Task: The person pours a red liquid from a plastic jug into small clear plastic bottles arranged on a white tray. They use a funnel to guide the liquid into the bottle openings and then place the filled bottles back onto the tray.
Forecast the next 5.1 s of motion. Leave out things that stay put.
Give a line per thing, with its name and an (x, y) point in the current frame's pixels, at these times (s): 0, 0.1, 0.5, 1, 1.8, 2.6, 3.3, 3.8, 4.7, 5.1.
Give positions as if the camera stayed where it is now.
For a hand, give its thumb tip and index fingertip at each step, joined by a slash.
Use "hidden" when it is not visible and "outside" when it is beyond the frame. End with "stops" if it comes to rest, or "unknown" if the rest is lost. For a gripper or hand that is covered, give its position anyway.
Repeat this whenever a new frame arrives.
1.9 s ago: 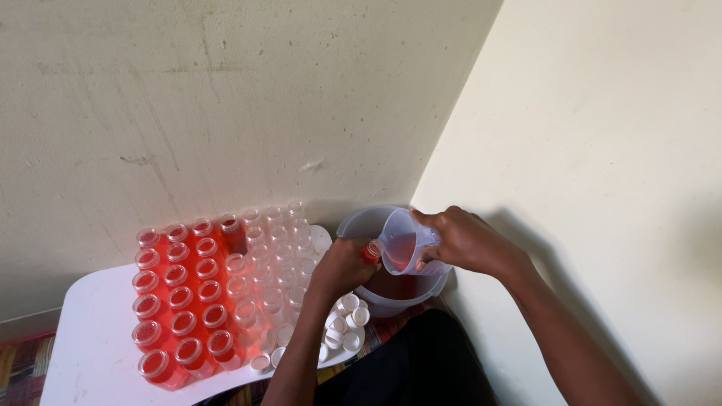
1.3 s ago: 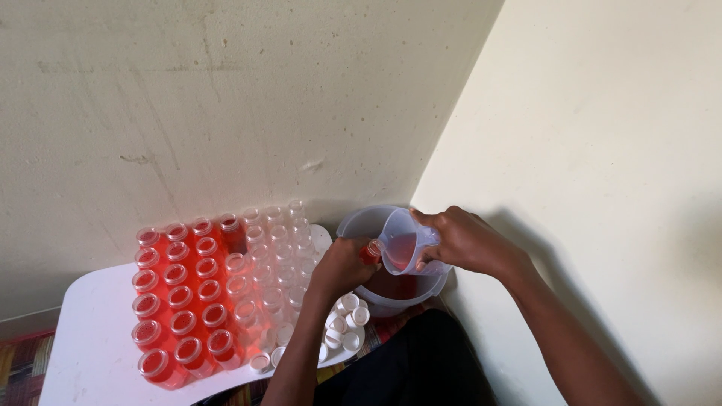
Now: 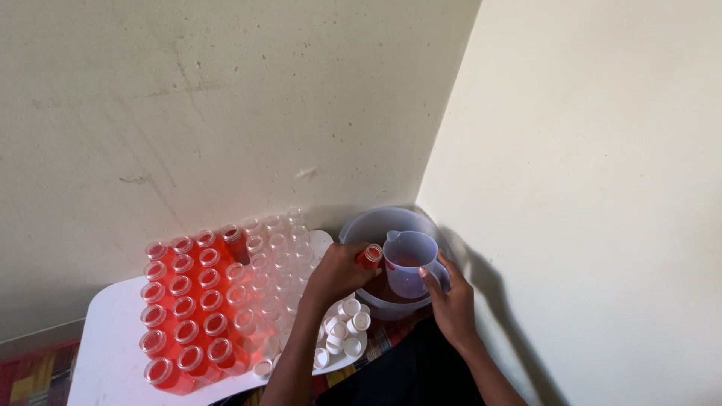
translucent plastic measuring jug: (412, 264) (408, 268) (399, 275) (403, 277) (405, 277) (400, 275) stops
small clear plastic bottle: (368, 258) (369, 258) (372, 255) (377, 254) (372, 249) (243, 261) (220, 230) (230, 242) (235, 257) (235, 257)
left hand: (375, 269)/(367, 267) (375, 269)/(367, 269) (384, 267)/(381, 252) (390, 265)/(385, 255) (390, 259)/(381, 241) (251, 285)/(242, 245) (230, 243)/(217, 210) (216, 255)/(212, 222) (184, 280)/(184, 259) (129, 269)/(152, 252)
right hand: (424, 271)/(437, 251) (419, 274)/(430, 257) (404, 285)/(416, 269) (407, 291)/(424, 273) (409, 292)/(432, 270) (230, 275)/(236, 243) (204, 233)/(208, 214) (222, 246)/(220, 227) (227, 274)/(234, 254) (235, 274)/(237, 258)

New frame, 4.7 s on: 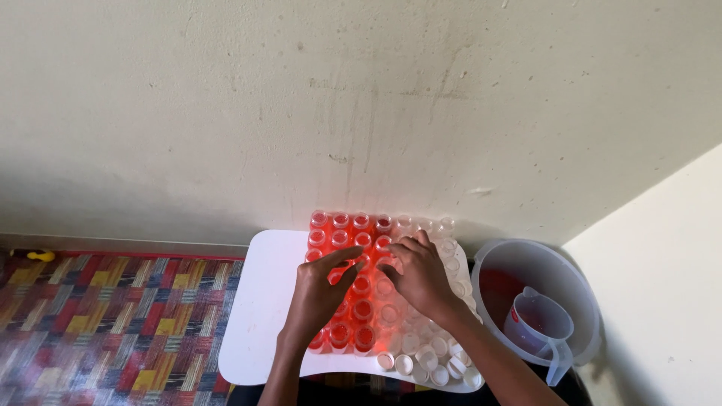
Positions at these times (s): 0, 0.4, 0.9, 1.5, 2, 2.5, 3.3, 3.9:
translucent plastic measuring jug: (538, 326) (538, 326) (538, 326) (538, 326) (538, 326) (543, 326) (551, 325) (572, 319)
small clear plastic bottle: (385, 268) (387, 267) (414, 254) (517, 289) (540, 305) (531, 293) (520, 300) (519, 305)
left hand: (360, 270)/(362, 249) (336, 255)/(350, 240) (287, 239)/(296, 221) (506, 332)/(504, 261) (555, 323)/(556, 294) (548, 310)/(541, 285) (534, 316)/(532, 298) (535, 322)/(526, 300)
right hand: (378, 266)/(385, 248) (382, 267)/(385, 252) (402, 252)/(411, 235) (514, 287)/(527, 271) (576, 319)/(590, 306) (546, 365)/(567, 358) (575, 352)/(577, 344) (588, 336)/(599, 348)

